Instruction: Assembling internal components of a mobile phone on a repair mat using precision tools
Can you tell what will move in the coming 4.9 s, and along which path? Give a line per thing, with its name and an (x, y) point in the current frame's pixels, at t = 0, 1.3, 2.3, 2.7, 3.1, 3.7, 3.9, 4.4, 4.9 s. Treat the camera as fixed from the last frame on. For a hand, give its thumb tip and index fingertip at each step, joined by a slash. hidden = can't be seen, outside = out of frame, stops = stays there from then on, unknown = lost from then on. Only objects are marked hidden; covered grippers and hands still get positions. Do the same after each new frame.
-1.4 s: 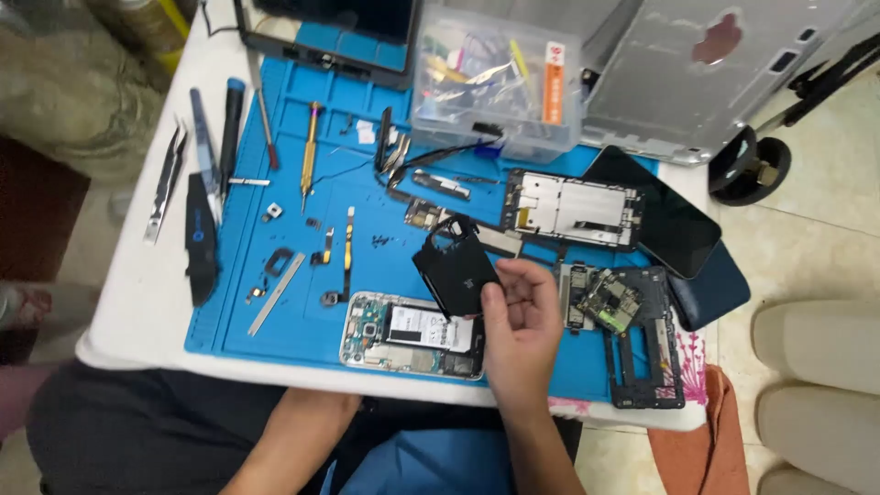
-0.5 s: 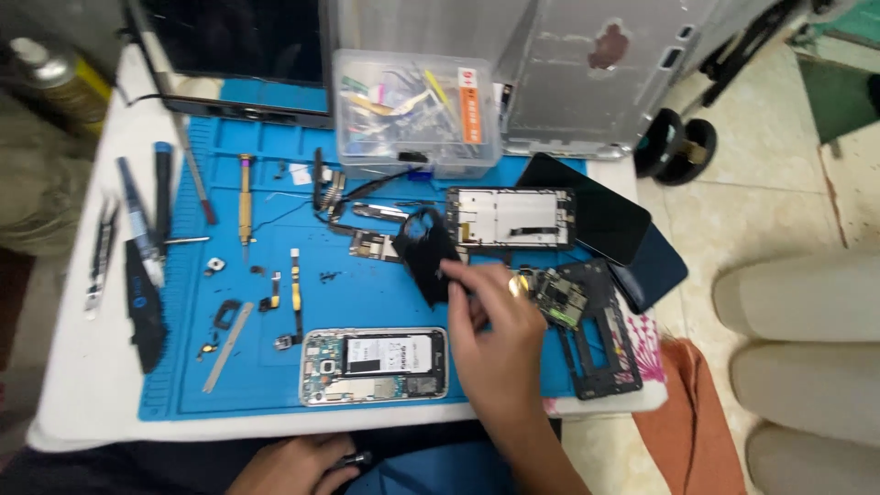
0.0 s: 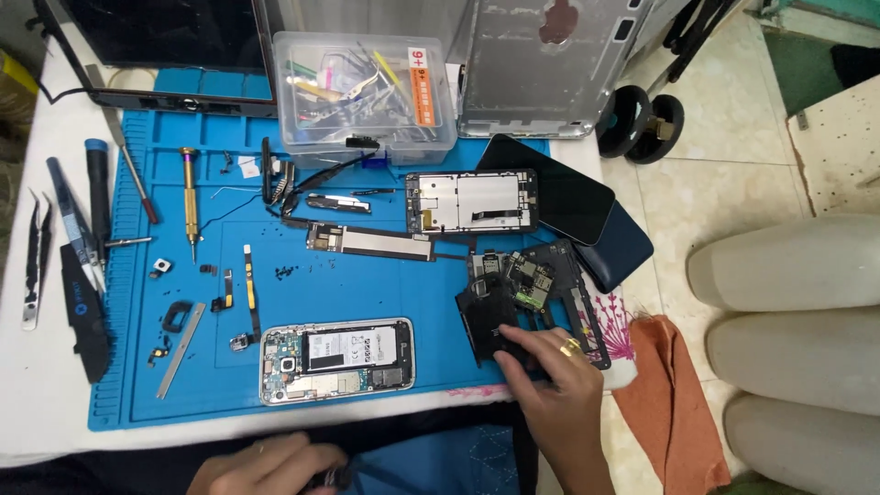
black plastic phone coil cover: (490, 320) (470, 315) stops
opened silver smartphone: (337, 360) (337, 360) (256, 289) (238, 287) (244, 302) (222, 327) (216, 329) stops
silver phone battery with white label: (352, 348) (352, 348) (282, 300) (258, 306) (264, 315) (244, 339) (239, 342) stops
black precision screwdriver with silver cap: (330, 479) outside outside outside stops
black iFixit pry tool: (84, 313) (84, 313) (84, 313) (55, 298) (44, 286) outside outside outside (13, 271)
left hand: (341, 472)/(343, 466) (100, 284)/(147, 275) (19, 333)/outside (95, 309)/(40, 317) (35, 318)/(30, 331) (46, 300)/outside (57, 302)/outside (50, 295)/outside (53, 291)/outside
right hand: (498, 352)/(505, 325) outside/(328, 456) (224, 310)/(227, 260) (218, 281)/(199, 262) (222, 289)/(198, 272) (196, 320)/(181, 315) (188, 323)/(176, 322) (190, 329)/(174, 320) (203, 299)/(171, 321)

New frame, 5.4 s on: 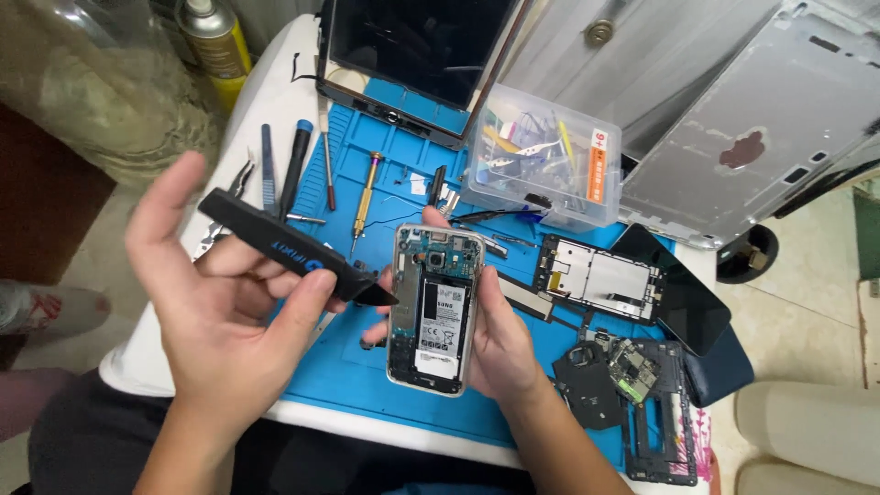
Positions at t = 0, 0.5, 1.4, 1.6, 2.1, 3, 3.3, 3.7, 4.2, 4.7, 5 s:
opened silver smartphone: (435, 311) (463, 291) (461, 288) (469, 278) (480, 267) (463, 297) (488, 297) (494, 303) (478, 302) (470, 308) (482, 299)
silver phone battery with white label: (441, 329) (456, 308) (447, 302) (454, 290) (468, 273) (448, 301) (310, 221) (263, 274) (266, 297) (278, 293) (287, 289)
black iFixit pry tool: (293, 249) (353, 345) (398, 348) (388, 380) (445, 390) (427, 313) (259, 240) (233, 265) (241, 279) (293, 264) (369, 299)
left hand: (328, 278)/(201, 172) (403, 358)/(296, 303) (417, 371)/(364, 325) (426, 376)/(357, 352) (452, 387)/(445, 395) (426, 315)/(422, 300) (311, 244)/(295, 230) (250, 296)/(232, 282) (256, 306)/(223, 290) (321, 276)/(327, 273) (391, 303)/(396, 306)
right hand: (488, 265)/(429, 212) (511, 330)/(492, 191) (500, 349)/(494, 225) (507, 331)/(507, 219) (505, 293)/(516, 218) (476, 288)/(480, 223) (537, 252)/(486, 201) (557, 242)/(484, 192) (547, 233)/(463, 189) (540, 230)/(444, 200) (557, 229)/(472, 191)

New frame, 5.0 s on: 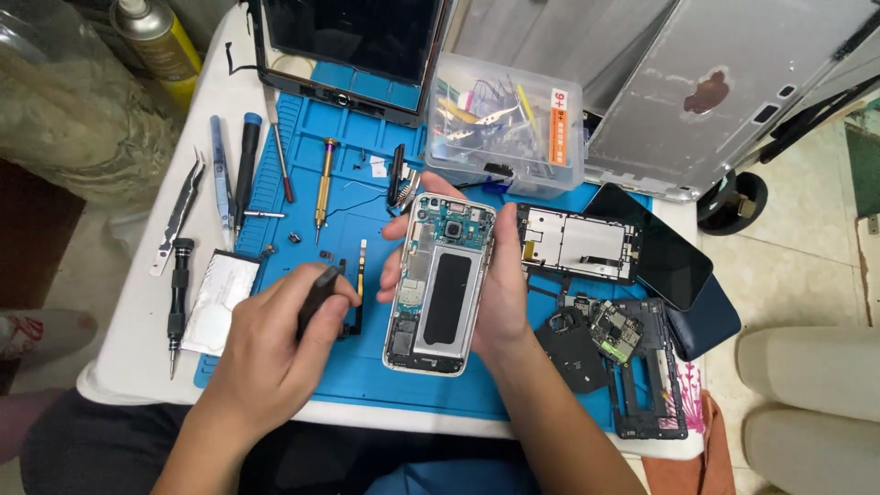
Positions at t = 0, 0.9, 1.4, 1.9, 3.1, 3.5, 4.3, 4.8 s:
opened silver smartphone: (440, 285) (417, 321) (423, 360) (429, 366) (430, 367) (427, 366) (408, 323) (409, 331)
black iFixit pry tool: (318, 298) (207, 305) (289, 295) (340, 322) (345, 331) (348, 295) (269, 302) (287, 299)
left hand: (339, 300)/(350, 302) (219, 308)/(268, 281) (323, 335)/(296, 269) (356, 358)/(354, 298) (357, 364)/(361, 310) (363, 317)/(358, 276) (324, 307)/(261, 284) (336, 318)/(289, 286)
right hand: (508, 204)/(419, 174) (452, 228)/(359, 240) (390, 279)/(346, 349) (391, 285)/(370, 330) (393, 287)/(382, 310) (386, 288)/(370, 344) (423, 238)/(343, 260) (414, 243)/(337, 278)

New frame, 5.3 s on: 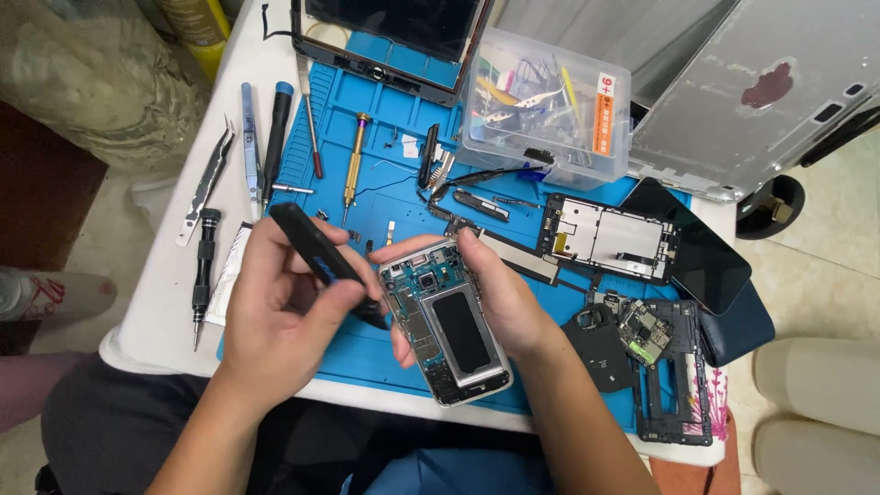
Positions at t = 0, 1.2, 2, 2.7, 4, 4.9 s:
opened silver smartphone: (444, 322) (438, 313) (438, 341) (429, 347) (423, 343) (444, 286)
black iFixit pry tool: (323, 261) (353, 261) (264, 311) (298, 281) (313, 286) (285, 286)
left hand: (350, 277)/(331, 245) (399, 279)/(383, 252) (295, 298)/(307, 258) (326, 271)/(262, 245) (351, 313)/(278, 258) (295, 279)/(275, 247)
right hand: (456, 229)/(372, 259) (478, 221)/(393, 244) (430, 269)/(353, 274) (414, 287)/(378, 324) (397, 318)/(366, 311) (469, 218)/(405, 193)

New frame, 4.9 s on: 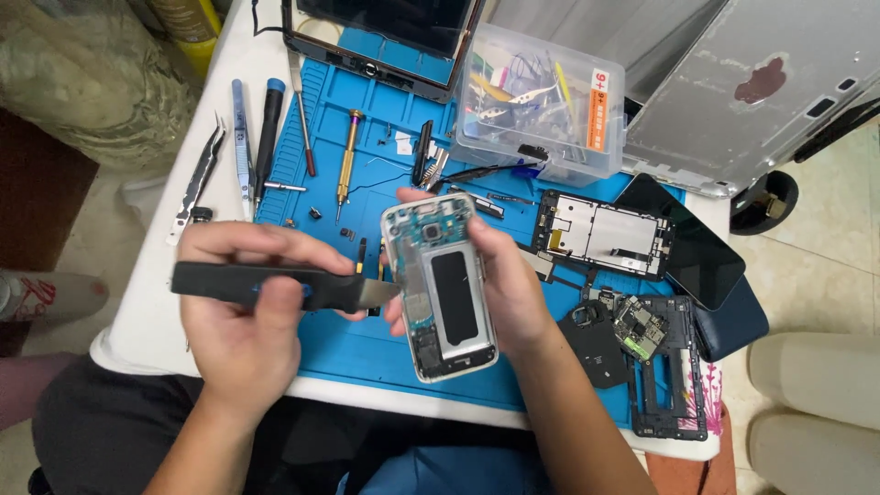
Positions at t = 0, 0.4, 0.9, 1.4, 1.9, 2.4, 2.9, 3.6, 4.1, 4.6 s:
opened silver smartphone: (440, 286) (464, 265) (454, 272) (448, 279) (434, 289) (440, 285) (458, 271) stops
black precision screwdriver with silver cap: (201, 217) (201, 217) (201, 217) (201, 217) (201, 217) (201, 217) (197, 237) (194, 257) (294, 269) (413, 317)
black iFixit pry tool: (279, 287) (321, 288) (329, 282) (334, 283) (343, 270) (337, 268) (190, 191) (241, 177) stops
left hand: (288, 280)/(268, 248) (362, 298)/(336, 270) (374, 298)/(353, 270) (379, 303)/(356, 273) (378, 285)/(364, 261) (357, 275)/(357, 249) (203, 201)/(173, 160) (208, 277)/(178, 280) (310, 298)/(242, 245) (403, 339)/(339, 333)
right hand: (464, 217)/(400, 193) (508, 211)/(444, 157) (497, 221)/(429, 171) (489, 227)/(420, 180) (472, 244)/(406, 199) (479, 232)/(415, 189) (500, 207)/(437, 166) (499, 209)/(436, 166) (496, 212)/(437, 163) (491, 213)/(431, 167)

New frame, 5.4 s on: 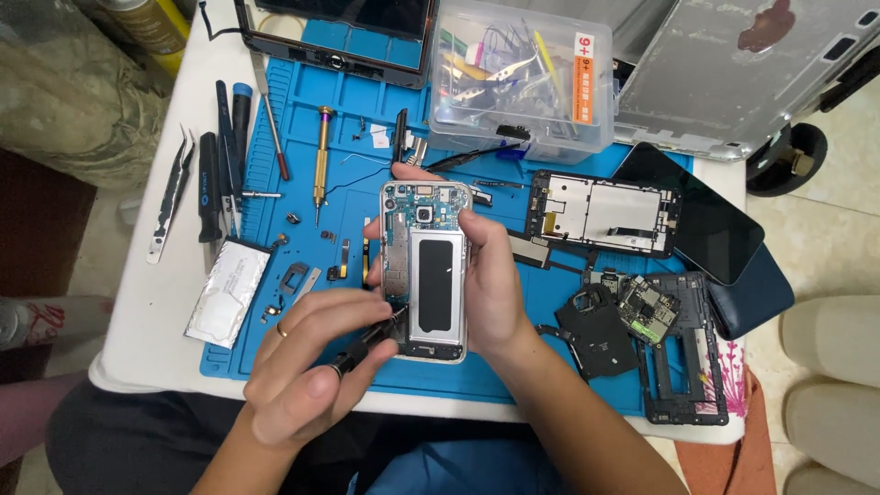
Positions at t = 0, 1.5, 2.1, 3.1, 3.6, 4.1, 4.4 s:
opened silver smartphone: (426, 271) (430, 264) (450, 251) stops
black precision screwdriver with silver cap: (360, 348) (341, 331) (324, 344) (352, 338) (342, 369) stops
left hand: (392, 351)/(335, 359) (381, 328)/(283, 334) (372, 348)/(266, 354) (382, 351)/(336, 343) (354, 388)/(376, 338) (378, 361)/(343, 389) (381, 358)/(349, 380)
right hand: (460, 208)/(396, 170) (466, 202)/(405, 162) (496, 194)/(432, 142) (498, 192)/(438, 145) (439, 218)/(426, 171) (432, 222)/(401, 205) (432, 222)/(403, 204)

